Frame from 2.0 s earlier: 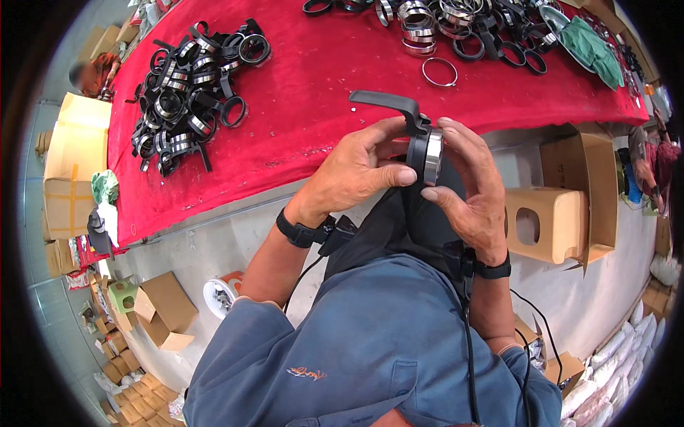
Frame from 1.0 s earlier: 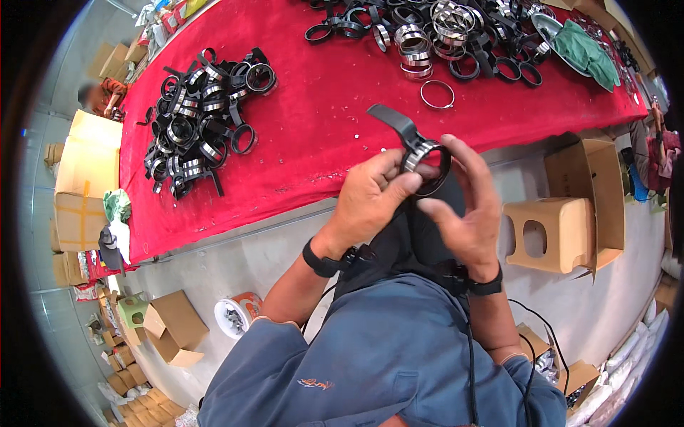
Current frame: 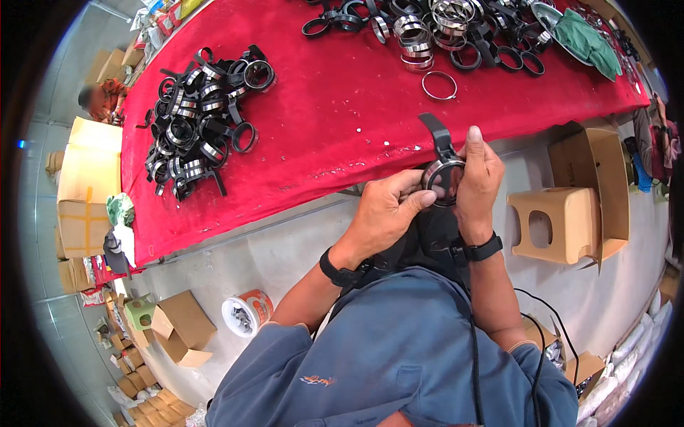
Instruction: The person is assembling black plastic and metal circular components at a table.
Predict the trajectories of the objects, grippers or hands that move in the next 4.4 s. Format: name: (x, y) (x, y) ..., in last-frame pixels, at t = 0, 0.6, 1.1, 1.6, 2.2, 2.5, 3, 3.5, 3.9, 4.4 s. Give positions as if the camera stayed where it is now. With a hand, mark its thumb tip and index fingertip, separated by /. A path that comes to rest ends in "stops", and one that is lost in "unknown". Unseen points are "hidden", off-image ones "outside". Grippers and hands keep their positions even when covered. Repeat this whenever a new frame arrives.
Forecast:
black plastic ring with handle: (444, 178) (202, 69) hidden hidden hidden hidden hidden hidden hidden hidden
shiny metal band: (444, 179) (204, 72) hidden hidden hidden hidden hidden hidden hidden hidden
black plastic ring with handle: (315, 27) (315, 27) (315, 27) (310, 41) (302, 58) (364, 145) (396, 190) (401, 185) (410, 182) (403, 184)
shiny metal band: (439, 85) (439, 85) (439, 85) (435, 86) (445, 121) (443, 151) (459, 176) (461, 175) (428, 183) (414, 185)
left hand: (433, 193)/(437, 174) (193, 84)/(205, 81) (303, 41)/(290, 26) (316, 52)/(294, 45) (283, 52)/(312, 54) (327, 138)/(369, 117) (368, 197)/(395, 151) (392, 199)/(398, 151) (412, 209)/(404, 148) (407, 214)/(396, 148)
right hand: (479, 129)/(461, 162) (481, 147)/(455, 155) (470, 160)/(459, 168) (428, 96)/(442, 67) (481, 104)/(431, 89) (492, 151)/(437, 102) (496, 180)/(457, 120) (501, 174)/(462, 134) (426, 217)/(437, 152) (416, 218)/(422, 156)

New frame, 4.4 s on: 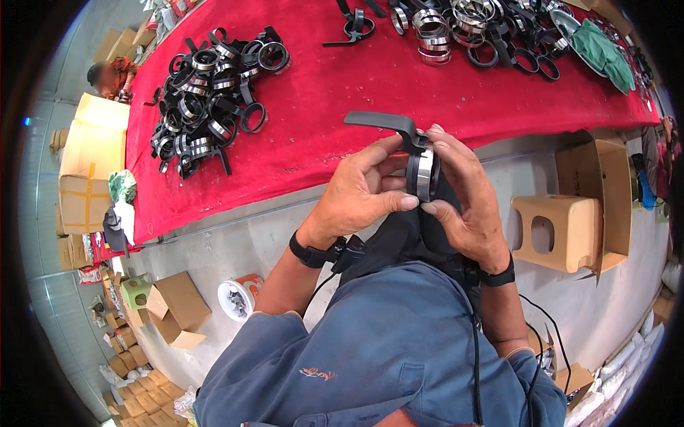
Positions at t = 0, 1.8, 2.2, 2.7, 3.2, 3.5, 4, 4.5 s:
black plastic ring with handle: (416, 171) (450, 149) (215, 45) hidden hidden hidden hidden hidden
shiny metal band: (425, 174) (444, 160) (217, 52) hidden hidden hidden hidden hidden
black plastic ring with handle: (357, 23) (357, 23) (357, 23) (359, 23) outside (333, 15) (325, 101) (394, 146)
shiny metal band: (399, 20) (399, 20) (399, 20) (399, 20) outside outside (421, 88) (426, 140)
left hand: (417, 202)/(409, 136) (444, 151)/(429, 155) (221, 50)/(201, 37) (365, 25)/(348, 16) outside/(342, 2) (303, 27)/(327, 16) (294, 110)/(314, 77) (370, 147)/(389, 119)
right hand: (425, 208)/(437, 145) (483, 111)/(458, 145) (461, 118)/(440, 133) (477, 70)/(481, 68) (388, 21)/(384, 17) (388, 23)/(387, 20) (453, 76)/(397, 73) (454, 137)/(415, 106)

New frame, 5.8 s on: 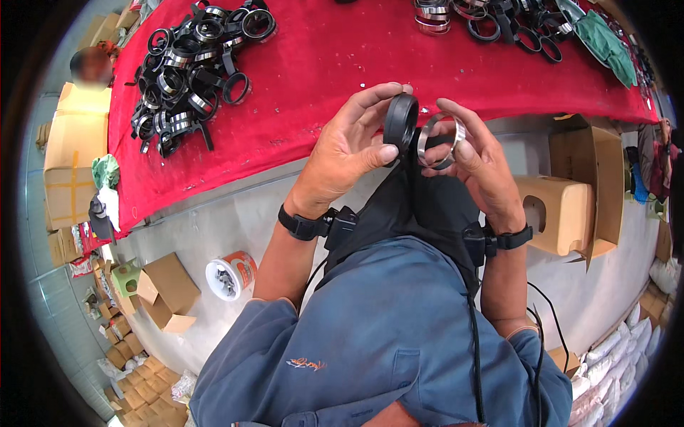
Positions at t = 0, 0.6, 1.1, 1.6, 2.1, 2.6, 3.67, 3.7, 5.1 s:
black plastic ring with handle: (400, 126) (416, 142) (423, 143) (402, 120) (413, 186) (407, 192) (403, 162) (404, 161) (423, 167)
shiny metal band: (440, 142) (435, 143) (438, 141) (470, 141) (451, 133) (438, 147) (478, 160) (478, 160) (473, 167)
left hand: (401, 154)/(391, 78) (406, 177)/(419, 108) (401, 173)/(427, 111) (402, 168)/(390, 77) (400, 223)/(433, 130) (395, 213)/(424, 161) (396, 205)/(406, 111) (398, 206)/(407, 111) (420, 214)/(420, 117)
right hand: (461, 139)/(437, 107) (435, 154)/(430, 110) (438, 158)/(433, 107) (515, 131)/(446, 109) (491, 136)/(455, 96) (450, 174)/(453, 109) (523, 178)/(490, 113) (527, 173)/(494, 114) (506, 188)/(490, 126)

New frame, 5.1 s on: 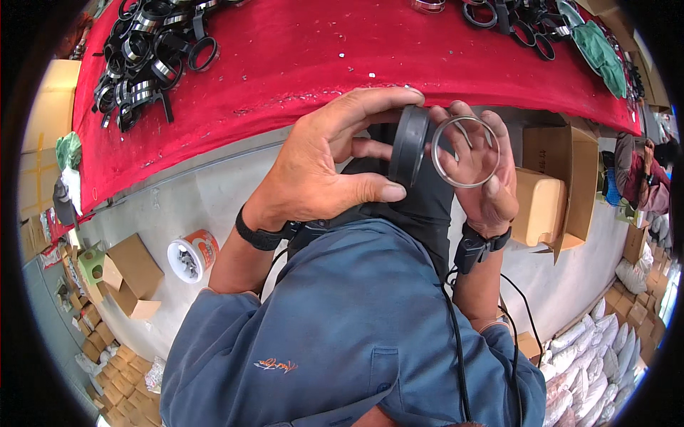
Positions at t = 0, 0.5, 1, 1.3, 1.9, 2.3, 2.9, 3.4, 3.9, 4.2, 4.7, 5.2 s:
black plastic ring with handle: (408, 146) (415, 148) (419, 153) (418, 154) (423, 161) (422, 137) (439, 145) (439, 144) (438, 123) outside hidden hidden
shiny metal band: (465, 152) (458, 160) (442, 157) (438, 157) (440, 163) (433, 142) (439, 152) (438, 146) (437, 125) outside hidden hidden
left hand: (405, 200)/(410, 91) (400, 205)/(408, 91) (392, 193)/(416, 105) (389, 189)/(421, 112) (392, 189)/(431, 116) (400, 194)/(413, 111) (449, 172)/(438, 129) (431, 103)/(410, 133) (437, 92)/(409, 111) outside outside (345, 20)/(332, 12)
right hand: (498, 178)/(484, 110) (450, 224)/(487, 142) (428, 204)/(453, 141) (420, 205)/(448, 145) (425, 209)/(451, 147) (413, 172)/(441, 129) (492, 108)/(461, 138) (495, 96)/(457, 129) (494, 76)/(452, 109) (478, 71)/(438, 76) (433, 44)/(436, 64) (436, 41)/(439, 63)

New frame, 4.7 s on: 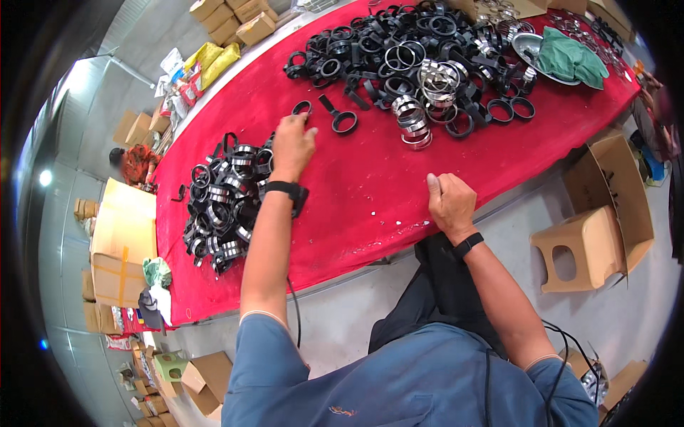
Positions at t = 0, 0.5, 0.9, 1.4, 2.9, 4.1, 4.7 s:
black plastic ring with handle: (344, 123) (362, 160) (360, 212) (362, 214) (362, 213) (358, 257) (385, 257)
shiny metal band: hidden hidden hidden (423, 82) (428, 169) (433, 245) (444, 236)
left hand: (315, 129)/(306, 112) (365, 176)/(354, 172) (370, 230)/(356, 223) (371, 229)/(358, 224) (383, 213)/(351, 206) (351, 281)/(358, 214) (396, 285)/(374, 219)
right hand: (430, 175)/(439, 188) (430, 172)/(441, 187) (445, 110)/(451, 81) (435, 89)/(416, 64) (415, 180)/(434, 157) (475, 249)/(431, 195) (473, 232)/(441, 188)

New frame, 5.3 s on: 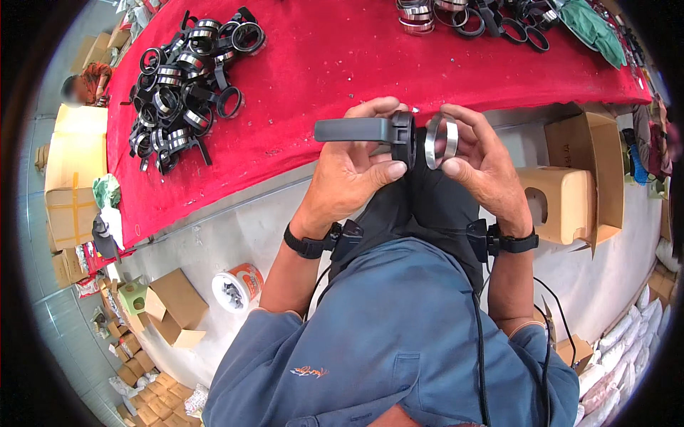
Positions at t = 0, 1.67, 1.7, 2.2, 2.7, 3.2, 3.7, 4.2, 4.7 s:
black plastic ring with handle: (403, 140) (416, 153) (417, 153) (417, 154) (429, 158) (416, 163) (426, 169) (382, 115) hidden
shiny metal band: (441, 142) (431, 152) (430, 152) (428, 153) (428, 155) (416, 159) (426, 163) (378, 113) hidden
left hand: (406, 166)/(392, 101) (415, 189)/(408, 113) (414, 191)/(408, 114) (418, 196)/(412, 118) (402, 166)/(420, 132) (389, 123)/(390, 151) (411, 136)/(401, 164) (378, 115)/(366, 99) (135, 31)/(120, 42)
right hand: (443, 162)/(444, 105) (426, 174)/(432, 120) (426, 174)/(432, 121) (418, 181)/(430, 124) (442, 148)/(433, 129) (448, 138)/(438, 150) (457, 121)/(445, 151) (460, 97)/(432, 120) (451, 80)/(436, 99)

